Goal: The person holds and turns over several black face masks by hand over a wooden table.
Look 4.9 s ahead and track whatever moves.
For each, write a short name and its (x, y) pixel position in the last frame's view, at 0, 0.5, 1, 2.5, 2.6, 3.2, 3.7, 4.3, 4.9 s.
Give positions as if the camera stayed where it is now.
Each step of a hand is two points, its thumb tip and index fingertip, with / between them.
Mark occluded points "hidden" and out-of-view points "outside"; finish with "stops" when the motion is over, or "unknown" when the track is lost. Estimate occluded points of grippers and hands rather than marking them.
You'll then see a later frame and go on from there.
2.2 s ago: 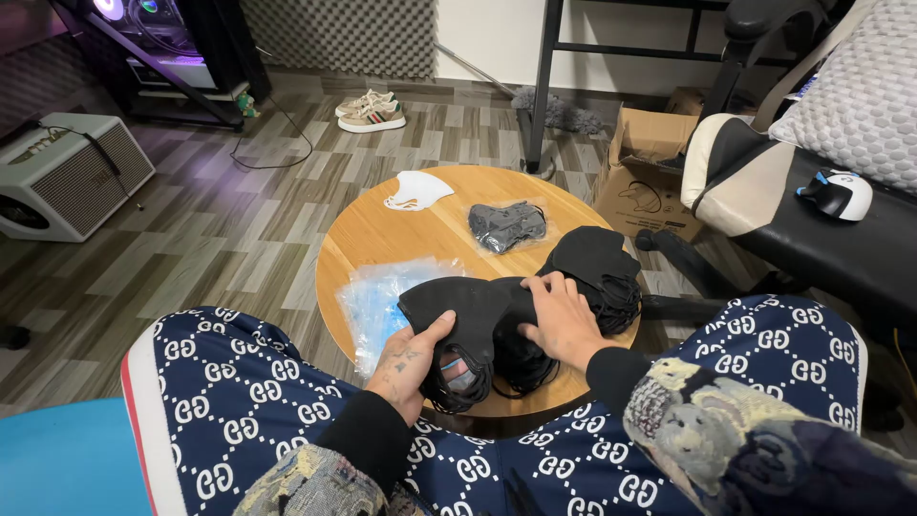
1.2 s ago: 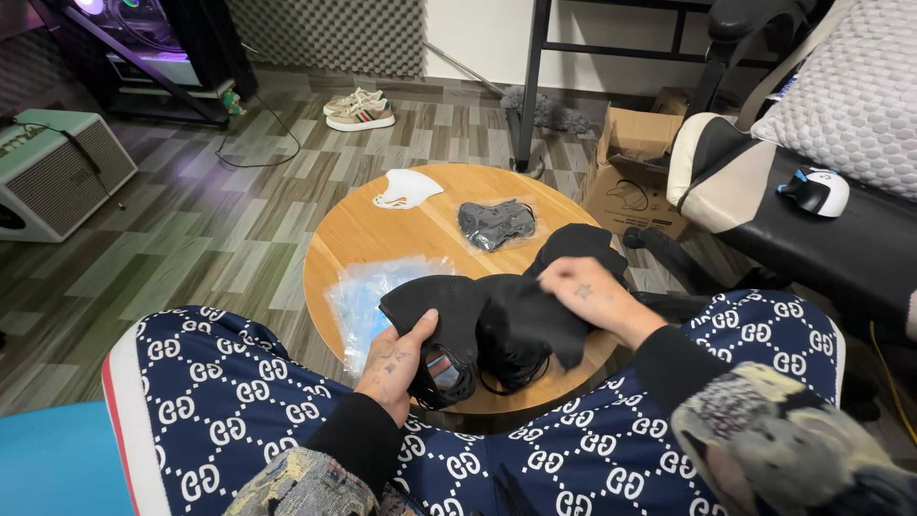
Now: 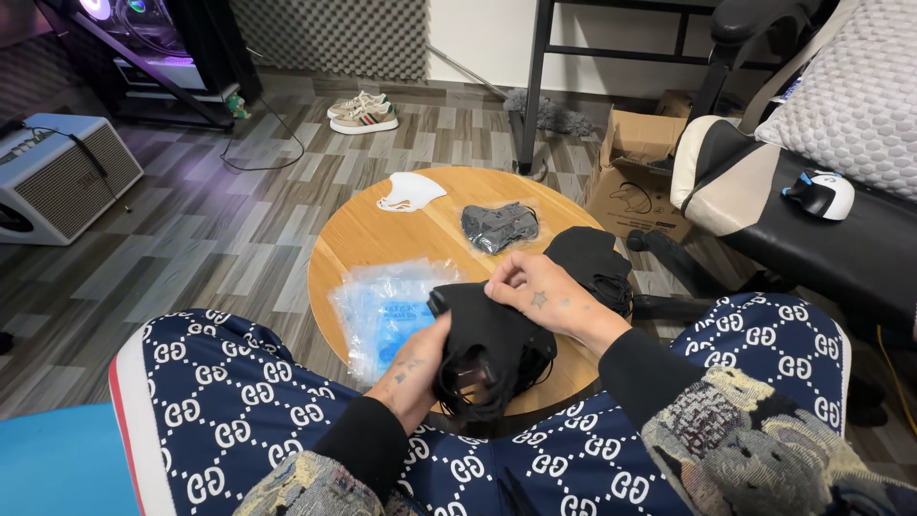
stack of black face masks: (473, 330) (472, 327) (472, 339) (454, 333) (453, 332) (446, 326) (462, 333) (480, 324) (484, 309)
black face mask: hidden hidden hidden (514, 312) (514, 312) (536, 326) (474, 325) (483, 317) hidden
left hand: (482, 294)/(491, 321) (458, 306)/(478, 318) (421, 293)/(444, 286) (441, 315)/(446, 323) (441, 315)/(442, 325) (437, 309)/(441, 318) (469, 314)/(475, 314) (443, 281)/(487, 305) (425, 264)/(446, 250)
right hand: (489, 293)/(492, 289) (483, 279)/(491, 304) (485, 295)/(487, 329) (526, 324)/(536, 272) (533, 315)/(539, 276) (553, 297)/(563, 311) (487, 295)/(493, 292) (491, 285)/(494, 278) (497, 266)/(501, 305)

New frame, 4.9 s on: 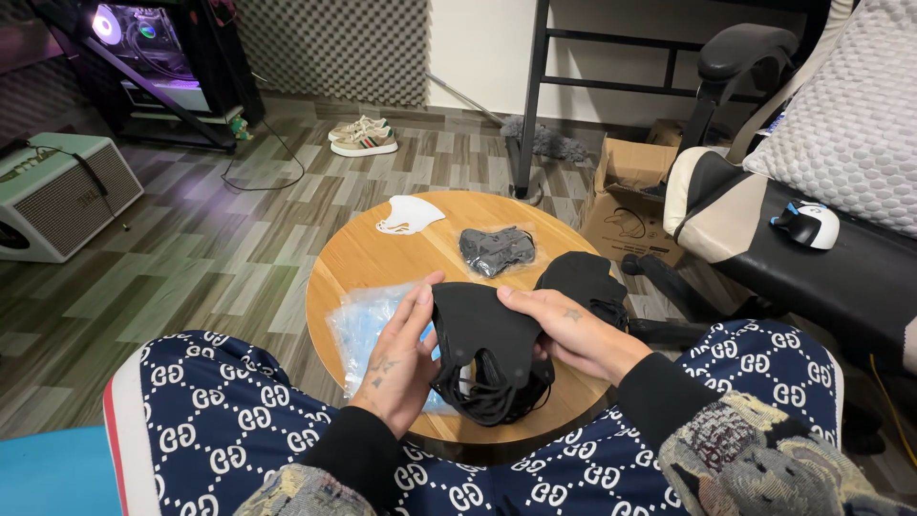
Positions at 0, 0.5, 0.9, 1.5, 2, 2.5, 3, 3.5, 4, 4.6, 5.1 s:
stack of black face masks: (484, 333) (492, 349) (497, 334) (505, 334) (508, 324) (527, 272) (516, 296) (494, 347) (504, 338) (489, 336) (456, 321)
clear plastic bag: hidden hidden (401, 335) (401, 335) (410, 338) (444, 335) (468, 339) (460, 343) (468, 332) (480, 330) (454, 313)
left hand: (426, 288)/(446, 274) (472, 316)/(458, 301) (467, 319)/(452, 319) (387, 337)/(352, 329) (406, 315)/(397, 305) (442, 290)/(437, 285) (470, 309)/(461, 293) (483, 311)/(479, 296) (438, 274)/(408, 263) (484, 320)/(470, 325) (449, 297)/(430, 306)
right hand: (497, 290)/(501, 328) (489, 304)/(494, 325) (492, 320)/(489, 322) (510, 316)/(509, 319) (513, 314)/(511, 312) (533, 264)/(535, 260) (512, 294)/(510, 280) (502, 340)/(504, 338) (514, 331)/(507, 329) (498, 334)/(498, 344) (532, 302)/(519, 298)

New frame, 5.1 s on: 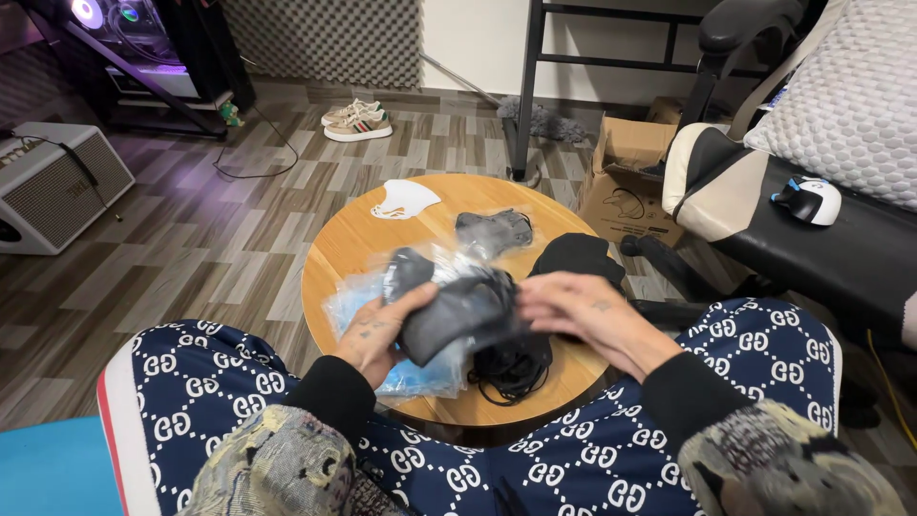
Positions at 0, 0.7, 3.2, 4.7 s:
stack of black face masks: (451, 308) (563, 264) hidden hidden
clear plastic bag: (447, 301) (553, 257) hidden hidden
left hand: (443, 285)/(425, 293) (528, 277)/(533, 286) (517, 317)/(529, 323) (438, 328)/(452, 329)
right hand: (529, 289)/(516, 285) (598, 301)/(584, 294) unknown

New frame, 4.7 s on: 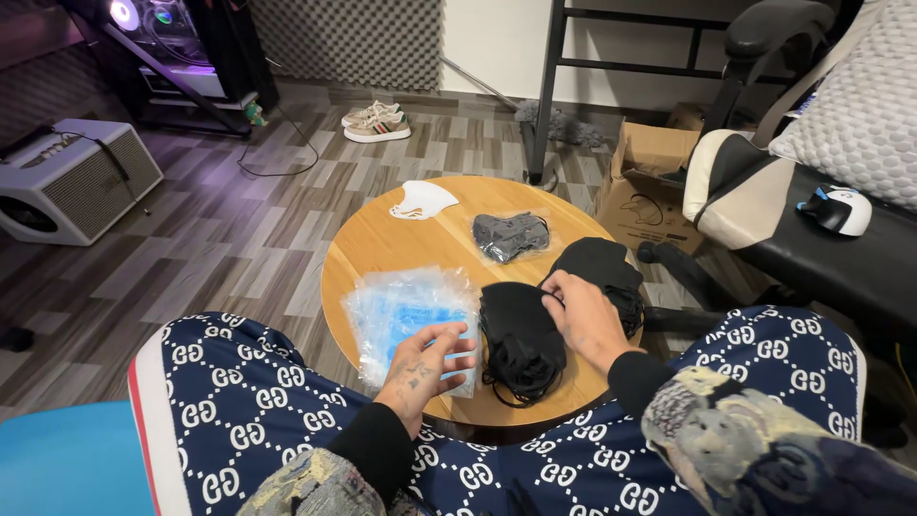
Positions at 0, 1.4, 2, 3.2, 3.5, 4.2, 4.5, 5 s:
stack of black face masks: (519, 322) (462, 348) (463, 347) (462, 346) (449, 330) (480, 339) (485, 332) (480, 329)
black face mask: hidden (513, 318) (513, 318) (530, 308) (520, 360) (485, 334) (486, 330) hidden
left hand: (455, 327)/(469, 329) (461, 322)/(430, 338) (460, 322)/(434, 338) (442, 323)/(440, 336) (440, 317)/(450, 321) (448, 281)/(451, 310) (452, 288)/(451, 290) (436, 284)/(459, 281)
right hand: (547, 300)/(549, 297) (521, 338)/(527, 293) (525, 338)/(532, 290) (560, 282)/(556, 283) (530, 320)/(521, 320) (496, 303)/(500, 298) (502, 297)/(497, 303) (493, 294)/(486, 305)

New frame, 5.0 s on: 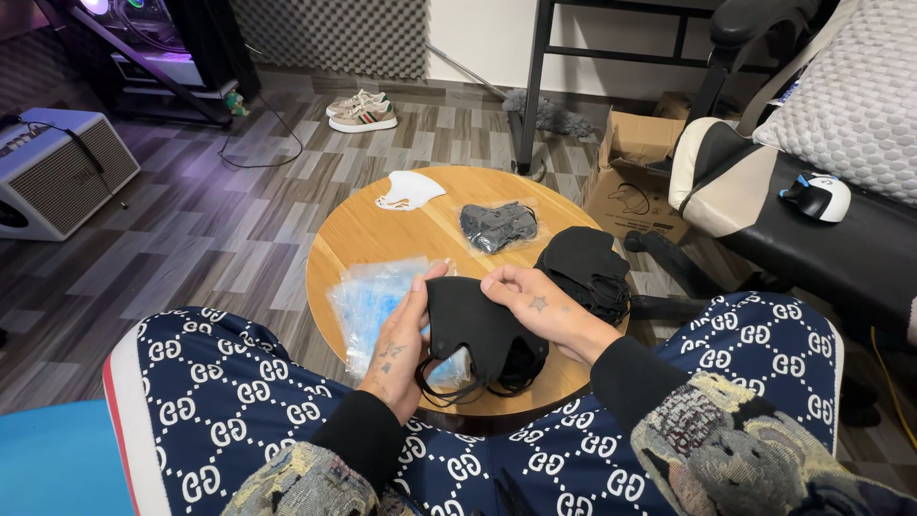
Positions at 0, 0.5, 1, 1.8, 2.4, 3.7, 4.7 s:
stack of black face masks: (470, 320) (449, 328) (450, 328) (447, 340) (466, 323) (472, 322) (439, 320)
black face mask: hidden (506, 313) (506, 313) (464, 330) (470, 320) hidden hidden
left hand: (424, 274)/(448, 270) (444, 321)/(465, 330) (452, 316)/(442, 330) (446, 312)/(442, 324) (432, 279)/(473, 317) (438, 281)/(472, 300) (424, 314)/(426, 325)
right hand: (482, 283)/(475, 295) (512, 296)/(509, 291) (531, 329)/(542, 286) (494, 309)/(484, 309) (495, 300)/(497, 295) (485, 285)/(479, 306) (525, 332)/(535, 283)

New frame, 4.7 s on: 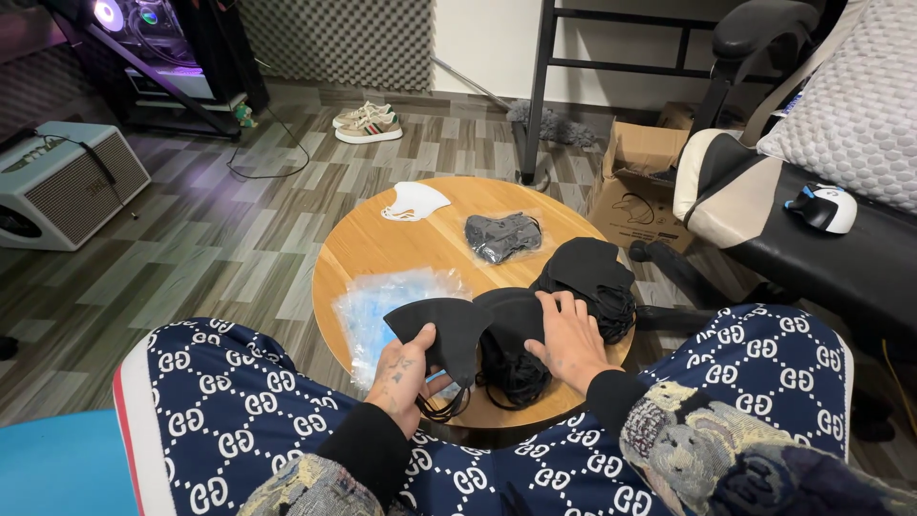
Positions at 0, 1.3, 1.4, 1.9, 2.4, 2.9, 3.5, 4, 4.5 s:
stack of black face masks: (444, 331) (458, 341) (461, 341) (471, 336) (473, 333) (469, 340) (467, 341) (454, 339) (454, 340)
black face mask: (512, 321) (468, 329) (471, 328) (475, 330) hidden hidden hidden hidden hidden
left hand: (430, 325)/(432, 336) (463, 320)/(464, 330) (465, 317)/(470, 328) (439, 290)/(461, 316) (408, 292)/(433, 283) (408, 292)/(437, 286) (456, 329)/(459, 347) (441, 330)/(457, 338) (441, 332)/(446, 342)
right hand: (530, 343)/(540, 295) (482, 304)/(488, 302) (482, 304)/(488, 302) (489, 302)/(493, 296) (493, 295)/(485, 310) (486, 303)/(474, 324) (491, 297)/(490, 304) (523, 339)/(529, 299) (534, 333)/(539, 288)

